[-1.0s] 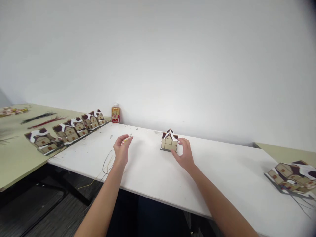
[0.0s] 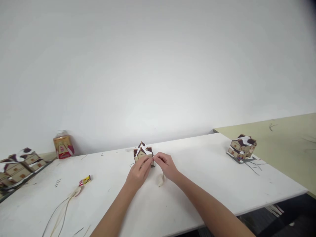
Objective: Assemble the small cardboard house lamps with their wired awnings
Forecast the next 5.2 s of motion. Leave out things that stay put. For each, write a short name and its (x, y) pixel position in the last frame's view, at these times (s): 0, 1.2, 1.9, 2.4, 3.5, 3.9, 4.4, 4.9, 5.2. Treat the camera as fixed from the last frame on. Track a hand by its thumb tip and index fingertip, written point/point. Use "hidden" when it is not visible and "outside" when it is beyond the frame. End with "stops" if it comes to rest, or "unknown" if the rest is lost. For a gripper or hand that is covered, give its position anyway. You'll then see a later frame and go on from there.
small cardboard house with snowy roof: (143, 154) (135, 159) (129, 163) (127, 159) (134, 160) (137, 161) (138, 161) (140, 163) (141, 163)
left hand: (148, 164)/(154, 159) (145, 163)/(130, 148) (135, 165)/(125, 149) (137, 159)/(117, 151) (140, 160)/(130, 155) (140, 158)/(136, 156) (142, 160)/(136, 156) (145, 164)/(138, 156) (146, 163)/(139, 157)
right hand: (155, 156)/(156, 163) (173, 142)/(174, 149) (168, 145)/(169, 151) (165, 149)/(165, 154) (163, 152)/(162, 153) (152, 160)/(152, 161) (152, 163)/(149, 164) (156, 172)/(151, 169) (153, 173)/(152, 168)

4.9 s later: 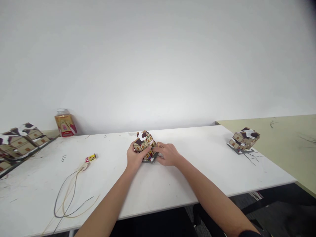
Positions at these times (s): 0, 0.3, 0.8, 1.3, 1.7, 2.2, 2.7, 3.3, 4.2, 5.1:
small cardboard house with snowy roof: (145, 145) (146, 146) (144, 144) (145, 144) (141, 143) (139, 143) (137, 143) (139, 141) (142, 143) (144, 144)
striped yellow awning with wires: hidden hidden hidden hidden hidden hidden (155, 140) (157, 143) (152, 144) (151, 145)
left hand: (150, 147)/(141, 140) (150, 146)/(143, 140) (148, 144)/(142, 139) (149, 144)/(143, 140) (145, 142)/(139, 140) (143, 141)/(137, 140) (141, 140)/(135, 139) (142, 141)/(136, 139) (147, 144)/(139, 139) (147, 143)/(138, 138)
right hand: (159, 156)/(154, 152) (156, 156)/(155, 152) (158, 150)/(154, 150) (158, 150)/(155, 149) (160, 146)/(151, 142) (162, 146)/(152, 143) (166, 144)/(164, 141) (158, 142)/(157, 141) (155, 143)/(157, 143) (154, 145)/(154, 145)

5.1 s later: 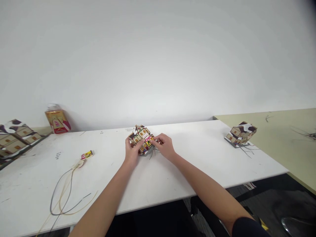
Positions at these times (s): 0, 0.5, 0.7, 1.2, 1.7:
left hand: (144, 139)/(135, 134) (146, 141)/(136, 135) (147, 141)/(136, 135) (148, 144)/(137, 133) (148, 144)/(137, 133)

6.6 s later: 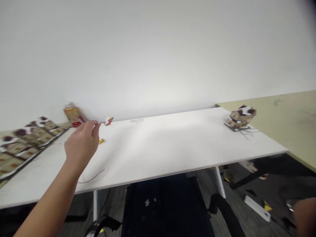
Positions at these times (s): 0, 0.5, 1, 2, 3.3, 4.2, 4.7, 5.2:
small cardboard house with snowy roof: (240, 118) (240, 118) (196, 123) (122, 131) (122, 131) (126, 125) (141, 127) (143, 128)
striped yellow awning with wires: (109, 121) (159, 132) (162, 139) (152, 133) (157, 139) (159, 139) (157, 140) (155, 140)
left hand: (100, 126)/(98, 122) (153, 131)/(155, 129) (155, 137)/(158, 137) (147, 132)/(148, 132) (152, 137)/(156, 133) (130, 126)/(124, 116) (144, 129)/(135, 118) (147, 131)/(133, 120)

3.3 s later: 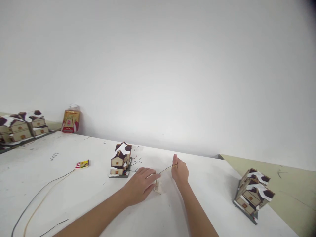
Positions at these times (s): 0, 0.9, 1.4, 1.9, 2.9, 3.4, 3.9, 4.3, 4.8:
small cardboard house with snowy roof: (121, 160) (128, 155) (145, 164) stops
striped yellow awning with wires: (157, 186) (159, 186) (157, 187) (155, 187) (149, 188) (148, 189) (147, 188) stops
left hand: (152, 182)/(159, 177) (132, 157)/(131, 143) (147, 167)/(143, 150) (148, 170)/(138, 150) (148, 164)/(138, 155) (149, 167)/(140, 154) (148, 165)/(140, 154) stops
right hand: (175, 155)/(172, 166) (176, 156)/(174, 170) (165, 158)/(169, 167) (162, 160)/(165, 162) (154, 173)/(152, 176) (153, 176)/(151, 179) (154, 181)/(149, 175) (154, 180)/(150, 173) (153, 176)/(150, 169)

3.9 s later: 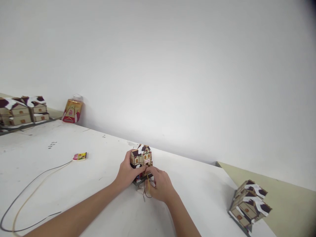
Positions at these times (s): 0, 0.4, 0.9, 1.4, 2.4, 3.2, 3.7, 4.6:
small cardboard house with snowy roof: (142, 162) (142, 161) (142, 161) (141, 160) (137, 156) (135, 153) (134, 154) (136, 156)
striped yellow awning with wires: (141, 188) (140, 186) (140, 186) (140, 186) (139, 182) (140, 174) (140, 172) (147, 166)
left hand: (145, 165)/(138, 152) (145, 163)/(138, 152) (146, 163)/(138, 152) (146, 162)/(137, 152) (142, 157)/(131, 148) (139, 150)/(128, 146) (138, 150)/(129, 148) (142, 156)/(132, 147)
right hand: (149, 181)/(145, 174) (149, 180)/(146, 173) (148, 176)/(147, 169) (149, 172)/(147, 168) (152, 170)/(148, 173) (169, 170)/(168, 174) (145, 180)/(147, 176) (152, 167)/(150, 173)

